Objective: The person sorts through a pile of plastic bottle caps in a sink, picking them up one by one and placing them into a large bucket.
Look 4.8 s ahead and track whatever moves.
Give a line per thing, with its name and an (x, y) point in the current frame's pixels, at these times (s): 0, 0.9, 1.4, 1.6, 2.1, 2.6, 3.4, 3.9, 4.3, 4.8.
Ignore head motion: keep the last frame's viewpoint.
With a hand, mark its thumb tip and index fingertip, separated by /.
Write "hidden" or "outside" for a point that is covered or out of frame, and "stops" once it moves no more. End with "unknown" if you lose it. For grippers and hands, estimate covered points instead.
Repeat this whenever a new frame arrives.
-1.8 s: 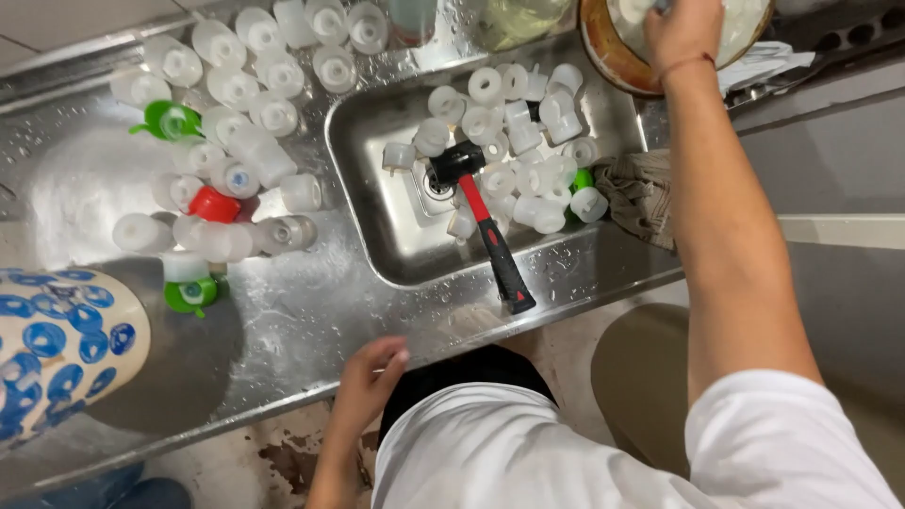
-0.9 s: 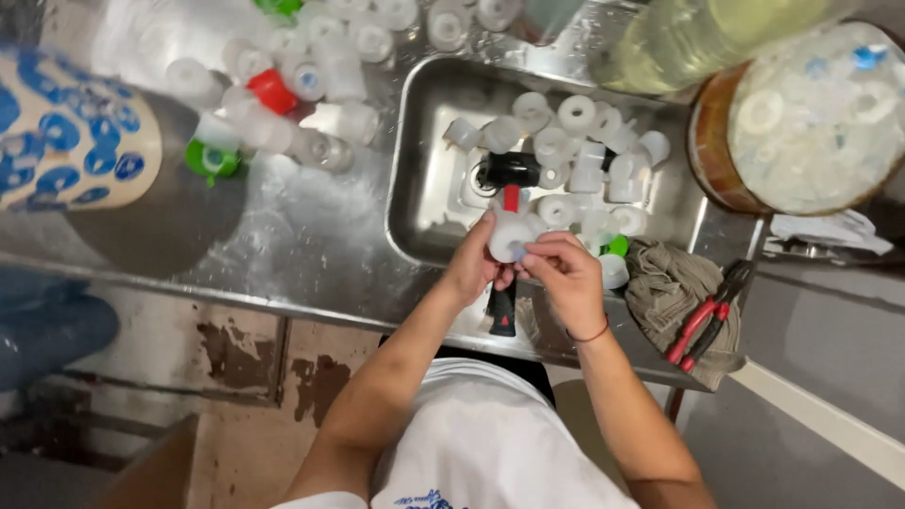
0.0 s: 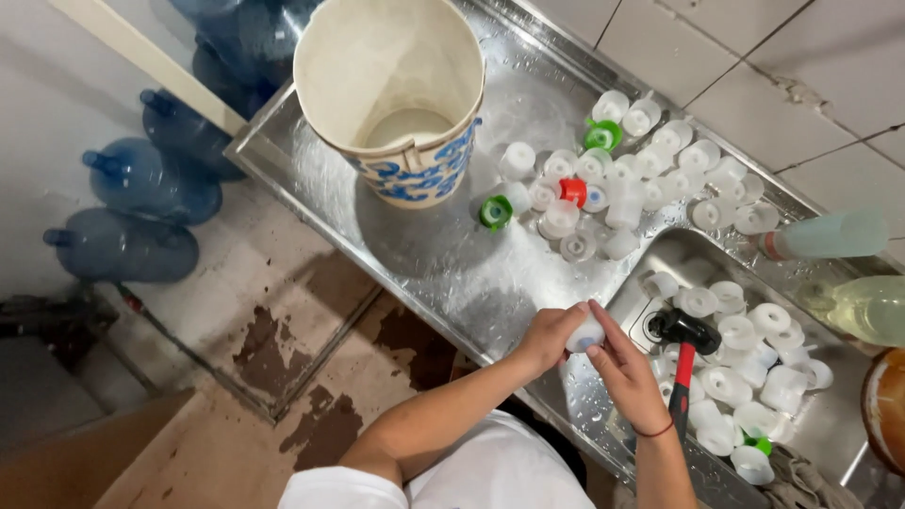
white plastic bottle cap: (584, 332) (413, 128) hidden hidden hidden hidden hidden hidden hidden hidden
white plastic bottle cap: hidden hidden hidden hidden hidden hidden (813, 392) (719, 365) (771, 380) (683, 360)
left hand: (584, 303)/(582, 342) (433, 149)/(370, 91) (538, 420)/(553, 395) outside outside (596, 467)/(592, 446) (757, 421)/(742, 410) (701, 392)/(721, 391) (769, 370)/(760, 374) (688, 330)/(685, 358)
right hand: (589, 349)/(595, 305) (594, 405)/(605, 370) outside/(547, 483) outside outside (776, 504)/(779, 489) outside unknown

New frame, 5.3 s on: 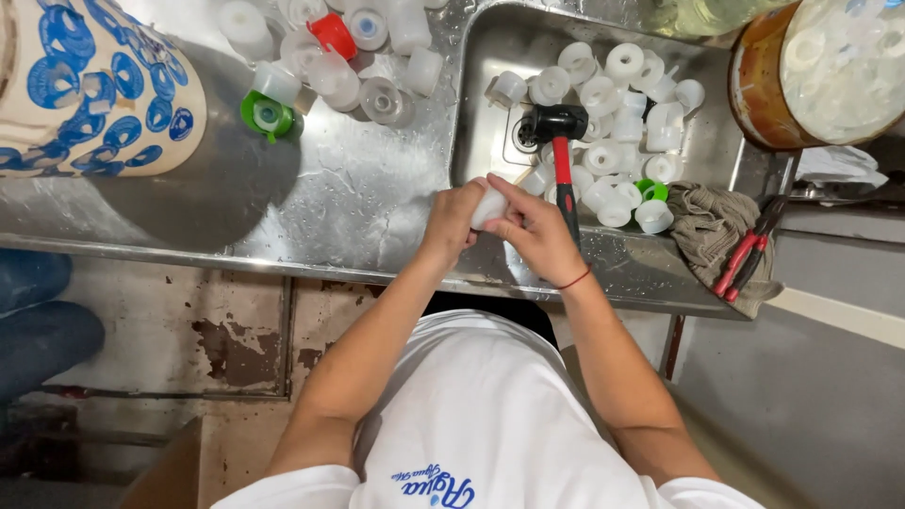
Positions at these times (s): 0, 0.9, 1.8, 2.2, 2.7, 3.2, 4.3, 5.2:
white plastic bottle cap: (489, 208) outside hidden hidden hidden hidden hidden hidden
white plastic bottle cap: hidden hidden (590, 151) (589, 196) (505, 222) outside hidden hidden
small translucent cap plug: hidden hidden (668, 234) (601, 206) hidden hidden hidden hidden
white plastic bottle cap: hidden hidden hidden hidden hidden hidden (608, 164) (545, 220)
left hand: (486, 177)/(489, 208) outside (586, 167)/(585, 167) (585, 168)/(596, 199) (495, 207)/(508, 233) outside (618, 177)/(603, 141) (539, 202)/(546, 223)
right hand: (486, 225)/(499, 178) (543, 265)/(546, 254) (665, 239)/(668, 225) (604, 211)/(611, 196) (501, 235)/(496, 202) (560, 254)/(569, 239) (693, 247)/(692, 236) (553, 236)/(559, 188)

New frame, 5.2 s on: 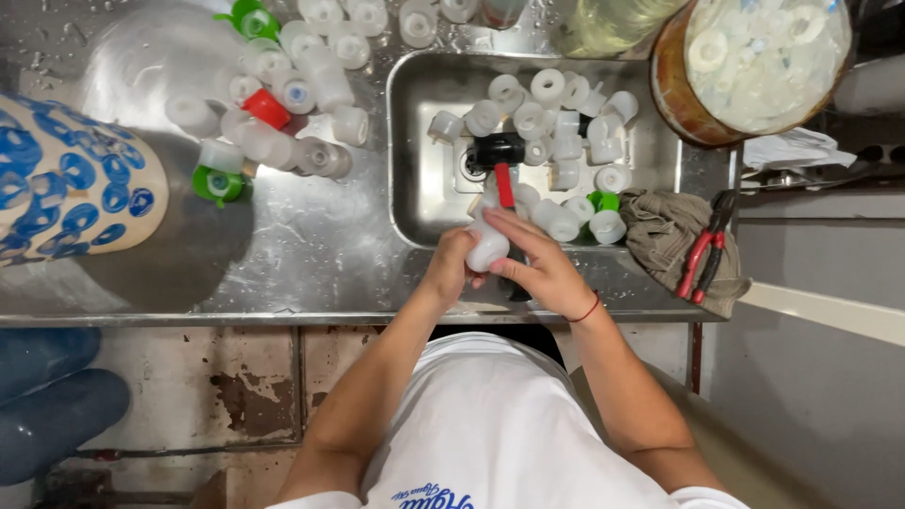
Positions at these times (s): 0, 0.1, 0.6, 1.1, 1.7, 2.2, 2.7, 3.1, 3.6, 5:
white plastic bottle cap: (486, 247) (471, 254) (104, 272) hidden hidden hidden hidden hidden hidden hidden
white plastic bottle cap: hidden hidden hidden hidden hidden hidden hidden (568, 180) (515, 209) outside
small blue cap plug: hidden hidden hidden hidden hidden hidden (799, 17) (676, 169) (532, 219) hidden
left hand: (483, 230)/(495, 248) (468, 240)/(477, 258) (140, 283)/(75, 267) (342, 194)/(335, 178) (612, 290)/(607, 279) (579, 251)/(573, 237) (559, 198)/(550, 185) (569, 186)/(568, 184) (502, 178)/(528, 209) outside
right hand: (489, 262)/(491, 216) (469, 269)/(468, 230) (439, 264)/(438, 224) (524, 289)/(518, 281) (747, 42)/(765, 6) (727, 39)/(732, 19) (802, 5)/outside (689, 165)/(676, 157) (541, 223)/(547, 203) (524, 294)/(514, 289)

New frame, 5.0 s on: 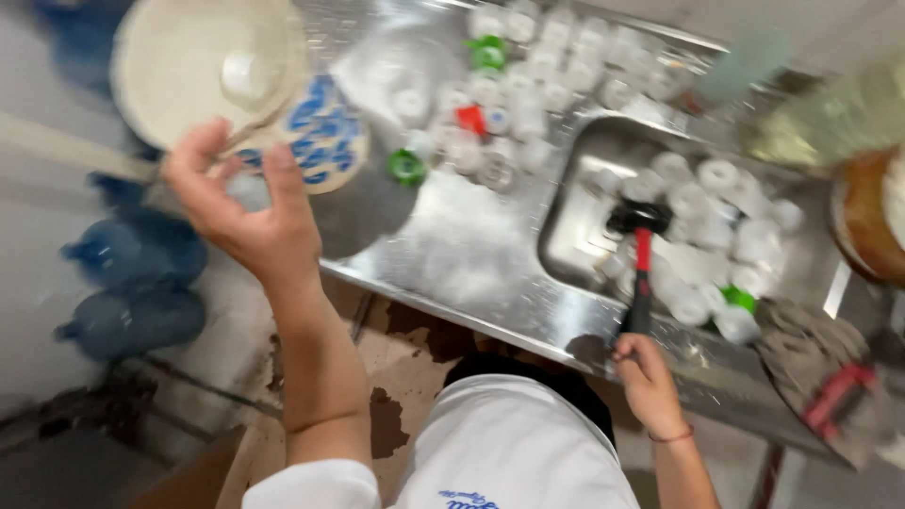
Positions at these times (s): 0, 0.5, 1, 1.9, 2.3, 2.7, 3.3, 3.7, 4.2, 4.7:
white plastic bottle cap: hidden hidden (670, 269) (610, 312) (555, 296) (506, 276) hidden hidden hidden hidden
white plastic bottle cap: hidden hidden hidden hidden hidden hidden hidden hidden (665, 255) (643, 272)
left hand: (288, 153)/(229, 134) (647, 278)/(655, 263) (658, 286)/(675, 270) (592, 293)/(618, 291) (552, 283)/(556, 299) (504, 272)/(507, 261) (440, 154)/(420, 136) (660, 259)/(652, 241) (662, 273)/(659, 269) (634, 248)/(650, 274)
right hand: (625, 357)/(617, 349) (716, 388)/(700, 374) (766, 347)/(768, 332) (619, 320)/(630, 277) (549, 303)/(550, 270) (514, 291)/(515, 253) (661, 349)/(655, 340) (743, 346)/(737, 338) outside (723, 291)/(724, 268)

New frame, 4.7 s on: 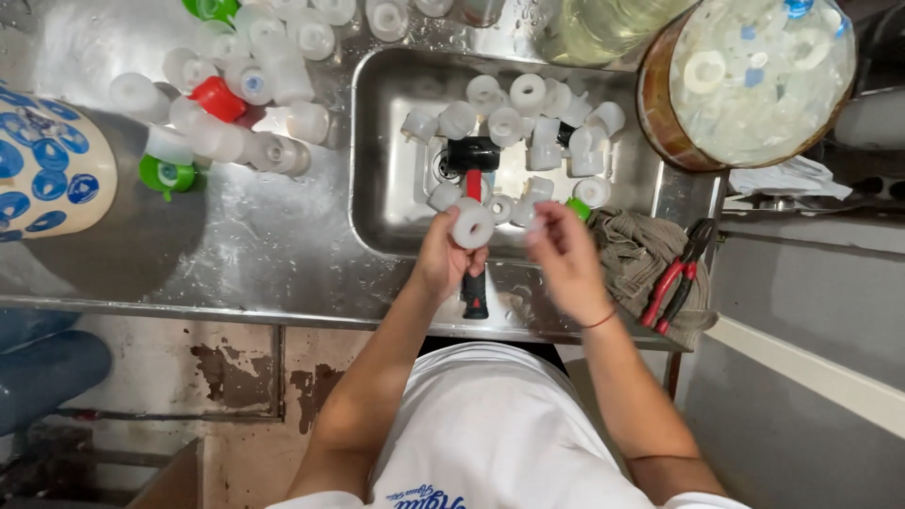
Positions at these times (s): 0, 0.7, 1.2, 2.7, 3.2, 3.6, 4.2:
white plastic bottle cap: (471, 225) (386, 273) (344, 276) hidden hidden hidden hidden
white plastic bottle cap: hidden hidden hidden hidden (490, 256) (455, 247) (382, 282)
small blue cap plug: hidden hidden hidden (764, 75) (630, 174) (524, 253) (378, 302)
left hand: (453, 202)/(481, 223) (396, 260)/(393, 282) (349, 270)/(359, 290) (508, 217)/(511, 197) (493, 264)/(484, 235) (436, 218)/(463, 241) (390, 259)/(388, 280)
right hand: (537, 233)/(537, 207) (382, 296)/(383, 249) (344, 292)/(333, 265) (675, 198)/(675, 190) (754, 83)/(751, 77) (535, 251)/(534, 231) (376, 303)/(381, 251)

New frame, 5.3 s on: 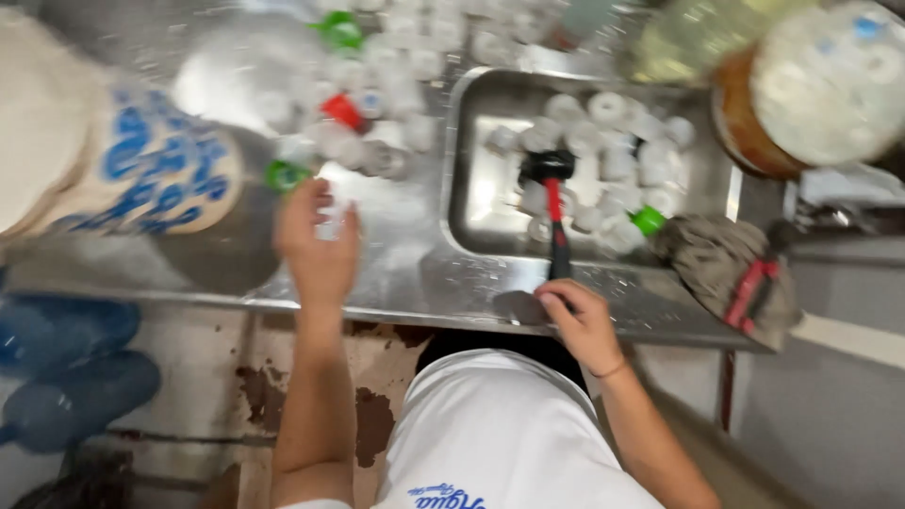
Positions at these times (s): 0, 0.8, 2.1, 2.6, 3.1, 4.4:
white plastic bottle cap: hidden (507, 203) (511, 258) (385, 250) hidden hidden
left hand: (356, 209)/(329, 188) (508, 213)/(509, 214) (513, 242)/(518, 263) (387, 242)/(373, 239) (21, 226)/(15, 223) (538, 247)/(516, 225)
right hand: (544, 297)/(537, 290) (848, 121)/(854, 105) (507, 271)/(510, 236) (499, 266)/(497, 226) (527, 299)/(517, 286) (810, 86)/(812, 76)

